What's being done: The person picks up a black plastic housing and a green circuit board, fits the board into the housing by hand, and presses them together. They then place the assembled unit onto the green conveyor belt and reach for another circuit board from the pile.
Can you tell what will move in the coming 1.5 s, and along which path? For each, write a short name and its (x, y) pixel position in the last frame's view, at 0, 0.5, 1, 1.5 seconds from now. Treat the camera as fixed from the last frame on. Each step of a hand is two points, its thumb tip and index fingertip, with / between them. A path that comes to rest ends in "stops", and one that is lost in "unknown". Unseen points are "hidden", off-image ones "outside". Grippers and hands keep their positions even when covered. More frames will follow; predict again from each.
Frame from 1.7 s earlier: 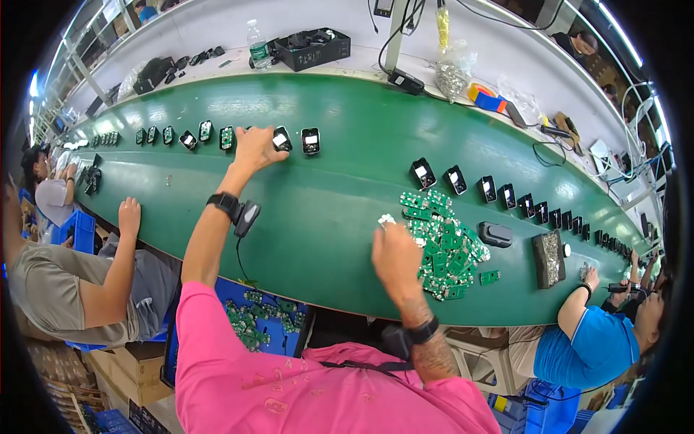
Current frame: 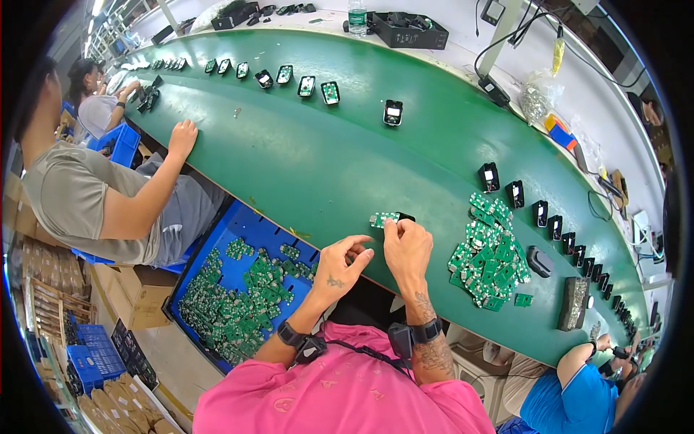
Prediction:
green circuit board: (384, 219) (401, 228) (402, 232) (402, 237)
left hand: (369, 253)/(368, 240) (393, 236)/(401, 213) (398, 240)/(404, 217) (397, 246)/(401, 210)
right hand: (390, 219)/(395, 237) (407, 234)/(413, 249) (407, 237)/(412, 224) (406, 257)/(408, 251)

